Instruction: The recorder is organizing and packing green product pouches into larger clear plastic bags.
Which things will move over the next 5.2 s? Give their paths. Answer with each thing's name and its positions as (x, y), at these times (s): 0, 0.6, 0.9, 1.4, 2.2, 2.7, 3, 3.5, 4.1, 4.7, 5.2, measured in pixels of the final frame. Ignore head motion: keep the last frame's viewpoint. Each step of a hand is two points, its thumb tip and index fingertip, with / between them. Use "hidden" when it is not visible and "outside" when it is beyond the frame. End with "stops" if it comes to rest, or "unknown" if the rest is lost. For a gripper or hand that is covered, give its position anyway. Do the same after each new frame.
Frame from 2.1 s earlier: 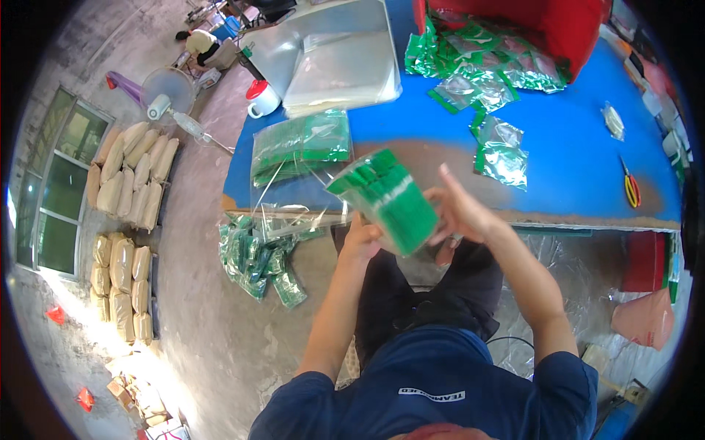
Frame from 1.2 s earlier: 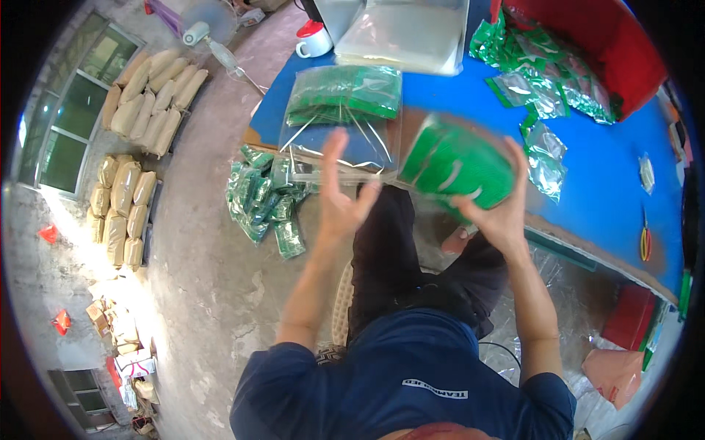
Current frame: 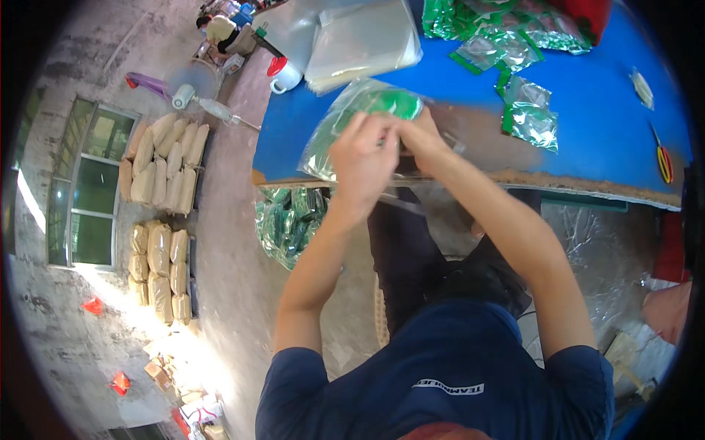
clear plastic bag of green pouches: (355, 132) (371, 145) (379, 136) (390, 137) (408, 137) (405, 125) (407, 131) (400, 135) (402, 133) (411, 126) (401, 130)
left hand: (393, 129)/(391, 127) (332, 118)/(344, 112) (331, 118)/(349, 112) (350, 124)/(349, 110) (417, 151)/(413, 110) (411, 132)/(393, 105) (387, 90)/(359, 79) (389, 97)/(384, 93) (391, 101)/(387, 90) (370, 118)/(375, 99) (370, 215)/(360, 212)
right hand: (379, 117)/(386, 112) (379, 115)/(391, 116) (395, 114)/(420, 106) (399, 154)/(426, 114) (436, 205)/(431, 179) (452, 212)/(449, 200) (467, 151)/(464, 140) (424, 97)/(433, 118) (430, 108)/(432, 124) (394, 191)/(387, 179) (390, 200)/(372, 181)

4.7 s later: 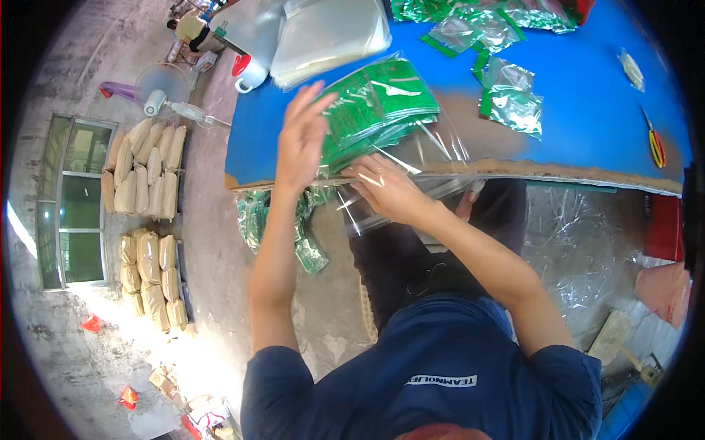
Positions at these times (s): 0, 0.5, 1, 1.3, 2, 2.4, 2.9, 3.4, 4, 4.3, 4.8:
clear plastic bag of green pouches: (374, 119) (365, 122) (364, 125) (364, 122) (371, 122) (374, 127) (356, 120) (350, 102) (337, 95) (349, 111) (367, 138)
left hand: (324, 118)/(331, 95) (342, 214)/(332, 211) (350, 227)/(342, 228) (343, 230)/(336, 227) (311, 125)/(297, 117) (313, 201)/(313, 189) (299, 180)/(295, 177) (242, 110)/(249, 107) (216, 91)/(224, 88) (243, 128)/(257, 128) (291, 158)/(300, 174)
right hand: (362, 189)/(353, 178) (360, 197)/(339, 180) (386, 172)/(371, 159) (355, 230)/(350, 221) (576, 234)/(582, 234) (498, 161)/(493, 148) (452, 107)/(448, 97) (419, 7)/(418, 9) outside (414, 31)/(420, 48) (437, 112)/(449, 132)

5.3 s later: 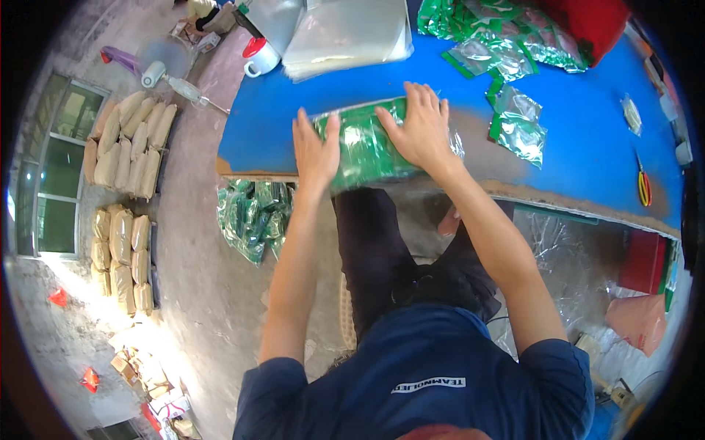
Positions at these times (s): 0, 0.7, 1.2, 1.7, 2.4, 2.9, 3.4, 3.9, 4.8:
clear plastic bag of green pouches: (372, 141) (360, 207) (203, 199) hidden hidden hidden hidden hidden hidden
bunch of green and clear pouches: (517, 125) (517, 125) (517, 125) (515, 124) (458, 185) (432, 184) (393, 182) (396, 193) (407, 201)
green and clear pouch: hidden hidden hidden hidden hidden (463, 54) (427, 111) (440, 144) (408, 182)
left hand: (334, 118)/(298, 110) (299, 217)/(331, 203) (202, 235)/(218, 224) (446, 219)/(454, 223) (458, 201)/(460, 192) (427, 210)/(428, 200) (395, 201)/(400, 191) (401, 206)/(404, 196) (409, 221)/(409, 205)
right hand: (383, 112)/(414, 79) (409, 152)/(393, 170) (523, 138)/(519, 130) (524, 135)/(520, 112) (474, 187)/(473, 152) (441, 82)/(439, 90) (431, 145)/(443, 116) (447, 182)/(437, 152) (420, 153)/(425, 138)

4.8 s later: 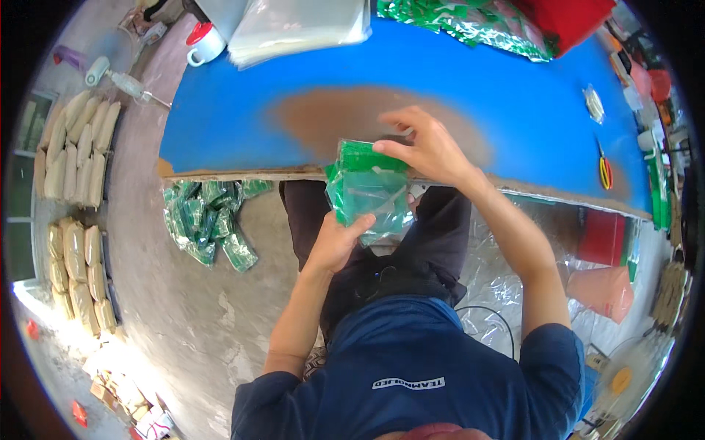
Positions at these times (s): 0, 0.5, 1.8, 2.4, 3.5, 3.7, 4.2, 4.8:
bunch of green and clear pouches: (370, 196) (373, 188) (422, 148) (386, 143) (342, 201) (358, 183) (342, 183) (344, 180)
heap of loose green pouches: (468, 22) (468, 22) (468, 22) (475, 28) (472, 55) stops
green and clear pouch: hidden hidden hidden hidden (408, 151) (372, 165) hidden hidden
left hand: (373, 216)/(372, 199) (375, 209)/(382, 196) (406, 161)/(399, 143) (388, 161)/(380, 150) (356, 224)/(357, 197) (379, 215)/(367, 184) (357, 206)/(354, 189) (352, 213)/(339, 184)
right hand: (384, 145)/(389, 128) (443, 145)/(449, 137) (425, 140)/(420, 117) (486, 5)/outside (415, 186)/(421, 154) (405, 166)/(398, 173) (389, 198)/(374, 172) (394, 121)/(410, 90)

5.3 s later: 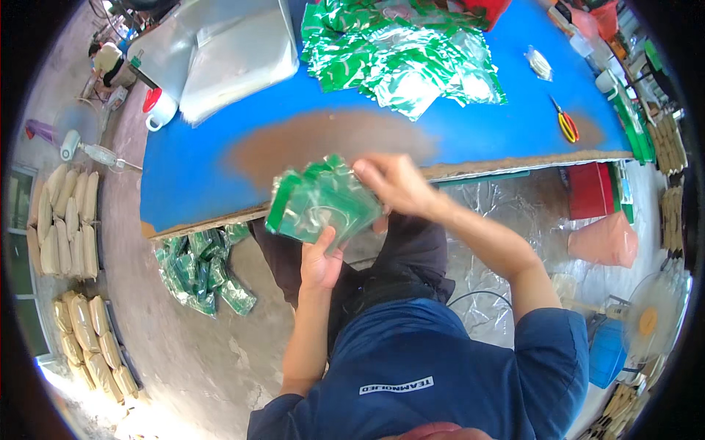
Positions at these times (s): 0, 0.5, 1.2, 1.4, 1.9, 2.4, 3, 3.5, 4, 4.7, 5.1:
bunch of green and clear pouches: (322, 205) (326, 202) (324, 227) (328, 206) (322, 210) (320, 205) (307, 207) (316, 204) (313, 221) (305, 226) (317, 226)
green and clear pouch: hidden hidden (368, 165) (348, 194) hidden hidden hidden hidden hidden hidden hidden
green and clear pouch: hidden hidden hidden hidden hidden hidden hidden (363, 143) (346, 148) hidden hidden
green and clear pouch: hidden hidden hidden hidden hidden hidden hidden hidden hidden (355, 152) (370, 185)
left hand: (328, 232)/(321, 211) (336, 227)/(329, 208) (330, 254)/(334, 223) (333, 240)/(334, 215) (324, 239)/(335, 205) (321, 234)/(316, 212) (313, 236)/(311, 211) (321, 236)/(314, 211) (317, 257)/(321, 225) (304, 260)/(316, 230) (312, 261)/(329, 232)
right hand: (365, 163)/(366, 152) (371, 150)/(368, 129) (389, 183)/(393, 154) (374, 170)/(373, 172) (379, 144)/(383, 109) (369, 145)/(371, 113) (377, 132)/(392, 95) (347, 181)/(351, 185) (375, 152)/(356, 138) (376, 199)/(358, 149) (393, 190)/(369, 175)

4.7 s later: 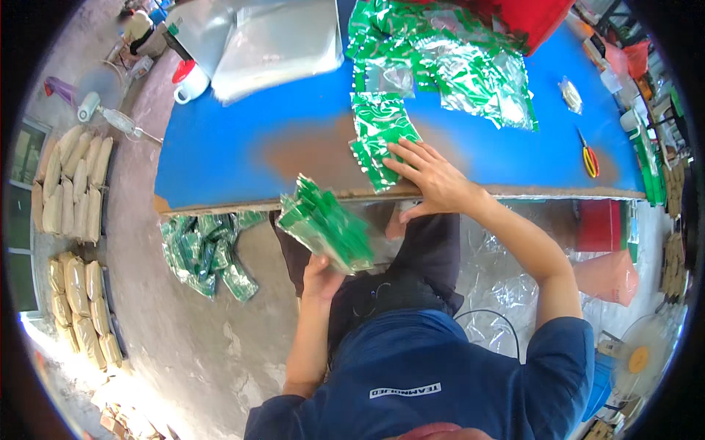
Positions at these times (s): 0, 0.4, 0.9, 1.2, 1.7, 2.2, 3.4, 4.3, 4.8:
bunch of green and clear pouches: (326, 225) (338, 227) (333, 220) (305, 225) (320, 214) (334, 211) (333, 219) (325, 217) (342, 197)
green and clear pouch: (386, 158) (397, 193) (344, 204) hidden hidden hidden hidden hidden hidden
green and clear pouch: (379, 113) (379, 113) (379, 113) (361, 170) hidden hidden hidden hidden hidden
green and clear pouch: hidden hidden hidden hidden hidden hidden (449, 128) (398, 156) hidden
left hand: (321, 259)/(336, 230) (330, 261)/(349, 234) (330, 254)/(341, 224) (305, 258)/(308, 228) (318, 253)/(328, 224) (331, 240)/(334, 219) (328, 249)/(337, 228) (311, 255)/(328, 232) (327, 232)/(337, 213)
right hand: (400, 208)/(389, 156) (418, 201)/(398, 183) (349, 191)/(358, 188) (375, 202)/(371, 177) (382, 106)/(386, 87) (451, 101)/(459, 90) (381, 177)/(392, 159) (391, 215)/(393, 177) (429, 105)/(451, 90)

